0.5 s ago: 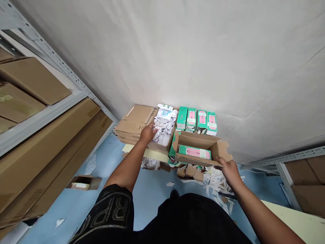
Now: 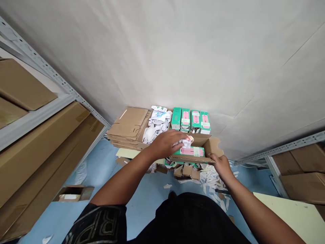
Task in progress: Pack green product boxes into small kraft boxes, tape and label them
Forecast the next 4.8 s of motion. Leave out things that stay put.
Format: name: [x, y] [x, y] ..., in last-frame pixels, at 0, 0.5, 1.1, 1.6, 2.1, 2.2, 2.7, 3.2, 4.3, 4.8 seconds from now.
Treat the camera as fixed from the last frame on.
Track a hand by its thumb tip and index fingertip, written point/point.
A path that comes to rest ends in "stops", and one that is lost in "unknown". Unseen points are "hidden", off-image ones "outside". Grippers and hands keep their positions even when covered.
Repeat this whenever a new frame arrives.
small kraft cardboard box: [196, 148] [213, 152] [311, 223] outside outside outside outside outside outside outside
small white packet: [186, 142] [210, 155] [295, 218] outside outside outside outside hidden hidden hidden
left hand: [182, 144]/[186, 137] [187, 146]/[181, 134] [281, 192]/[276, 190] outside outside outside outside outside outside outside
right hand: [209, 154]/[209, 159] [235, 167]/[232, 169] outside outside outside outside outside outside outside outside

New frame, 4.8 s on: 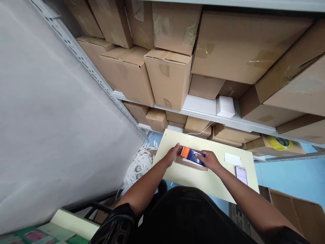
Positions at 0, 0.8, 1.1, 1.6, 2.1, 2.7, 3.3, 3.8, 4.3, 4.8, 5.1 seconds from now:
orange and blue tape dispenser: [192, 156] [192, 155] [194, 156] [196, 157] [194, 157] [194, 156] [197, 156] [226, 166] [226, 168] [223, 176] [218, 171]
left hand: [180, 143]/[186, 150] [182, 151]/[182, 152] [181, 152]/[183, 152] [173, 150]/[173, 150] [175, 153]/[177, 154] [181, 164]/[184, 147] [182, 163]/[184, 146] [182, 163]/[184, 146] [182, 163]/[183, 146] [181, 163]/[183, 146] [182, 163]/[181, 144]
right hand: [196, 154]/[201, 160] [193, 153]/[200, 159] [195, 154]/[202, 160] [197, 154]/[205, 160] [194, 154]/[201, 160] [193, 152]/[200, 159] [196, 153]/[203, 160] [227, 163]/[234, 171] [223, 164]/[232, 171] [218, 166]/[223, 172] [221, 172]/[220, 177]

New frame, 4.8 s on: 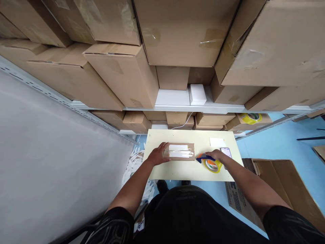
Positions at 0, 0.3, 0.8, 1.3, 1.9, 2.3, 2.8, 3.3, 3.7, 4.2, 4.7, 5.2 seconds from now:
orange and blue tape dispenser: [210, 162] [205, 159] [207, 158] [208, 160] [207, 159] [205, 162] [203, 181] [211, 183] [207, 186] [200, 185] [198, 185] [193, 186]
left hand: [169, 161]/[168, 143] [170, 161]/[166, 142] [171, 161]/[166, 148] [168, 157]/[167, 150] [161, 166]/[161, 161] [181, 161]/[182, 159] [197, 166]/[196, 167] [199, 159]/[198, 160] [199, 153]/[197, 151] [192, 154]/[193, 152] [195, 146]/[197, 143] [159, 162]/[175, 151]
right hand: [204, 154]/[210, 158] [208, 159]/[209, 163] [199, 160]/[201, 156] [192, 157]/[193, 154] [204, 163]/[208, 160] [205, 167]/[205, 166] [207, 184]/[204, 186] [210, 181]/[209, 190] [207, 180]/[202, 187] [201, 178]/[195, 181] [198, 178]/[191, 181] [195, 180]/[189, 182]

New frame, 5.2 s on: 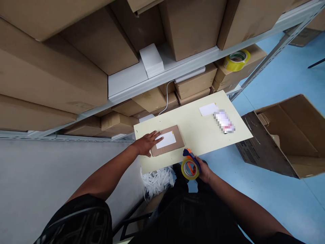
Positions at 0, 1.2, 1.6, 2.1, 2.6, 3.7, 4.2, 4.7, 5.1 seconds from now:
orange and blue tape dispenser: [190, 165] [194, 148] [192, 161] [189, 138] [191, 143] [184, 134] [186, 162] [187, 138] [186, 136]
left hand: [150, 155]/[163, 138] [181, 154]/[172, 137] [183, 149]/[172, 136] [168, 154]/[163, 137] [170, 151]/[161, 135] [173, 155]/[166, 139] [176, 151]/[166, 139] [171, 154]/[168, 141] [171, 151]/[164, 134]
right hand: [195, 157]/[189, 161] [198, 141]/[191, 147] [196, 153]/[189, 158] [190, 129]/[188, 136] [195, 135]/[191, 141] [188, 126]/[183, 130] [193, 154]/[186, 157] [189, 131]/[186, 136] [188, 128]/[184, 134]

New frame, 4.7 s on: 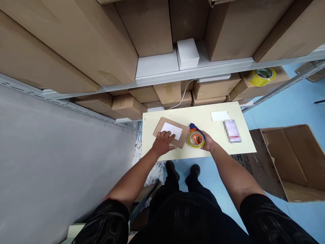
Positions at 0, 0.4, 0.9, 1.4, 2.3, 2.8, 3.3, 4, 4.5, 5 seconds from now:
orange and blue tape dispenser: [196, 137] [195, 135] [200, 159] [193, 143] [195, 163] [190, 157] [193, 154] [192, 155] [190, 158] [186, 167]
left hand: [176, 148]/[175, 135] [176, 146]/[173, 128] unknown
right hand: [198, 131]/[193, 135] [196, 129]/[191, 133] [204, 153]/[198, 155] [197, 139]/[190, 140] [198, 155]/[192, 159] [192, 148]/[191, 156] [190, 144]/[193, 150] [188, 144]/[193, 152] [186, 149]/[191, 156] [184, 160]/[189, 166]

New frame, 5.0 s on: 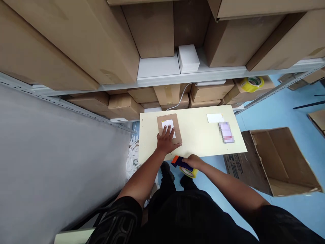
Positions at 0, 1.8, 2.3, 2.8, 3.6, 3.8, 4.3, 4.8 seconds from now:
small kraft cardboard box: [169, 130] [170, 131] [173, 131] [175, 126] [171, 126] stops
orange and blue tape dispenser: [185, 166] [209, 140] [209, 140] [209, 140] [205, 137] [208, 138] [211, 138] [212, 138]
left hand: [180, 143]/[174, 128] [160, 128]/[158, 123] [156, 120]/[159, 128] [156, 123]/[159, 125] [199, 120]/[200, 121] [210, 120]/[210, 120] [209, 119]/[210, 121] [212, 115]/[212, 117]
right hand: [182, 159]/[188, 165] [180, 136]/[179, 137] [189, 121]/[186, 127] [191, 121]/[187, 124] [203, 131]/[201, 134] [214, 130]/[210, 134] [223, 132]/[219, 135] [222, 129]/[220, 131]

